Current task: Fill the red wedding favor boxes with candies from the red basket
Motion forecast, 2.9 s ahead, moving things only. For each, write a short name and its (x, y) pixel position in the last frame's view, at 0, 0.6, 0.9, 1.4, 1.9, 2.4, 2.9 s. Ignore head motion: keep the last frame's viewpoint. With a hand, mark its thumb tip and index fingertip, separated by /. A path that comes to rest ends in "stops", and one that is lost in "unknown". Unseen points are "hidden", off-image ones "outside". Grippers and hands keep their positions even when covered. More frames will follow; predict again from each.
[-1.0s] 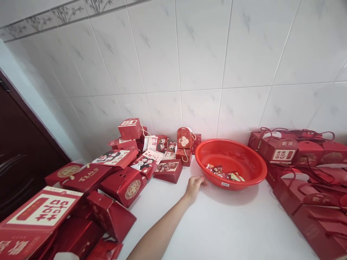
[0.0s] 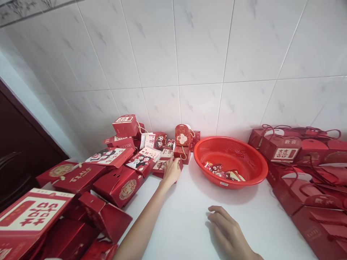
red favor box with wedding couple picture: (164, 168) (204, 197) (204, 198) (200, 203) (218, 197) (215, 200) (207, 197)
left hand: (177, 165)/(182, 160) (194, 172)/(197, 170) (197, 180)/(191, 186) (196, 182)/(199, 168) (208, 193)/(216, 197) (210, 186)/(215, 184) (206, 177)/(209, 169)
right hand: (214, 221)/(208, 222) (228, 199)/(226, 194) (225, 201)/(223, 193) (222, 215)/(218, 200) (232, 209)/(227, 194) (231, 213)/(225, 211) (218, 218)/(216, 223)

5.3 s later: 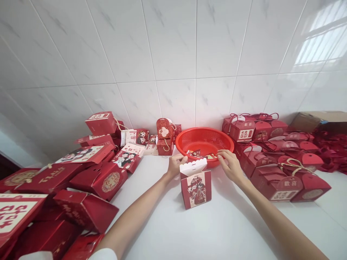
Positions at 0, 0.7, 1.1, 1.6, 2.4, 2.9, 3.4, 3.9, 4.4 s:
red plastic basket: (204, 146) (204, 146) (204, 146) (204, 146) (207, 145) (205, 138) (203, 138) (201, 139) (204, 140)
left hand: (188, 158)/(183, 166) (197, 163)/(199, 154) (196, 161)/(196, 155) (201, 161)/(198, 156) (199, 158)/(198, 151) (199, 149)/(194, 135) (198, 146)/(192, 132) (197, 147)/(188, 135) (206, 157)/(205, 147)
right hand: (219, 156)/(215, 157) (205, 162)/(202, 152) (203, 163)/(203, 155) (201, 163)/(203, 151) (201, 163)/(201, 153) (201, 153)/(199, 144) (200, 152)/(198, 145) (206, 144)/(210, 144) unknown

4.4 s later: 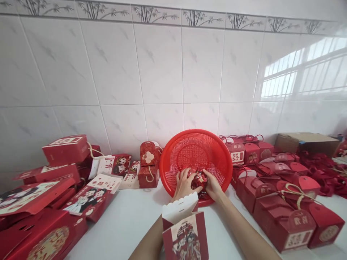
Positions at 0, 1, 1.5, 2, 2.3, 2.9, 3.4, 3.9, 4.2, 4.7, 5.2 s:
red plastic basket: (196, 166) (197, 162) (198, 163) (197, 164) (192, 163) (193, 160) (192, 159) (193, 160) (193, 160) (189, 173) (189, 173)
bunch of red wrapped candies: (198, 179) (199, 175) (192, 167) (202, 170) (194, 171) (189, 169) (196, 165) (199, 162) (207, 159) (222, 155) (222, 154)
left hand: (200, 187)/(198, 174) (198, 182)/(195, 170) (192, 175)/(188, 165) (188, 171)/(186, 165) (191, 167)/(191, 166) (186, 158)/(185, 165) (191, 161)/(192, 164) (194, 166)/(190, 171) (197, 179)/(197, 179) (186, 199)/(193, 197) (181, 198)/(189, 195)

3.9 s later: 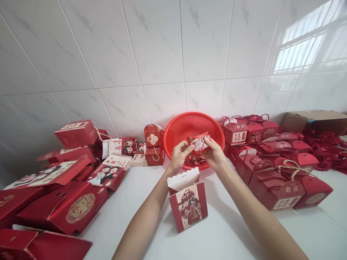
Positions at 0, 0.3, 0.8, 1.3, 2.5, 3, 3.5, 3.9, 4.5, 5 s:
red plastic basket: (194, 141) (193, 141) (190, 153) stops
bunch of red wrapped candies: (200, 142) (207, 139) (222, 135) (221, 135) (221, 139) (218, 140) (213, 139) (210, 144) (208, 145) (207, 147)
left hand: (195, 146)/(190, 151) (198, 158)/(197, 158) (187, 174)/(193, 172) (183, 173)/(190, 171) (191, 167)/(189, 170) (187, 170)/(188, 164) (189, 159)/(191, 159) (178, 147)/(182, 144) (189, 170)/(198, 155) (195, 169)/(204, 158)
right hand: (203, 138)/(204, 139) (211, 134)/(213, 134) (226, 128)/(228, 129) (226, 128)/(228, 129) (224, 133)/(224, 129) (219, 131)/(220, 130) (215, 134)/(218, 132) (211, 137)/(213, 136) (209, 142)/(211, 140) (208, 142)/(211, 141)

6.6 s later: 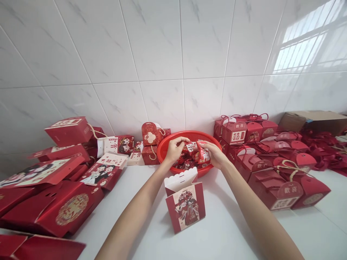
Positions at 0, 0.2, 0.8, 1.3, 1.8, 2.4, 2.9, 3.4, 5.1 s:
red favor box with wedding couple picture: (185, 204) (185, 204) (185, 204) (185, 204) (185, 204) (185, 204) (186, 204) hidden (189, 193)
bunch of red wrapped candies: (203, 152) (201, 152) (203, 147) (203, 147) (201, 149) (203, 146) (210, 148) (203, 152) (185, 168)
left hand: (184, 142)/(189, 143) (190, 144)/(193, 142) (187, 170)/(190, 170) (196, 150)/(193, 151) (193, 140)/(188, 145) (182, 146)/(185, 145) (183, 174)/(184, 176) unknown
right hand: (198, 144)/(197, 143) (197, 145)/(197, 143) (203, 139)/(204, 139) (204, 139)/(205, 139) (202, 141)/(201, 140) (199, 142)/(200, 137) (207, 144)/(207, 135) (197, 151)/(197, 142) (187, 165)/(195, 160)

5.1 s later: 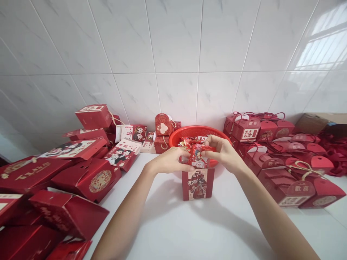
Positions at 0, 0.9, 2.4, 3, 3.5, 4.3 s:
bunch of red wrapped candies: (199, 155) (192, 159) hidden hidden hidden hidden
left hand: (195, 170)/(189, 167) (194, 174)/(190, 162) (190, 164)/(201, 153) (186, 166)/(189, 165) (189, 163)/(192, 157) (190, 166)/(193, 166)
right hand: (201, 153)/(208, 149) (200, 161)/(205, 159) (205, 155)/(201, 149) (206, 161)/(208, 164) (206, 160)/(207, 163) (204, 159)/(205, 165)

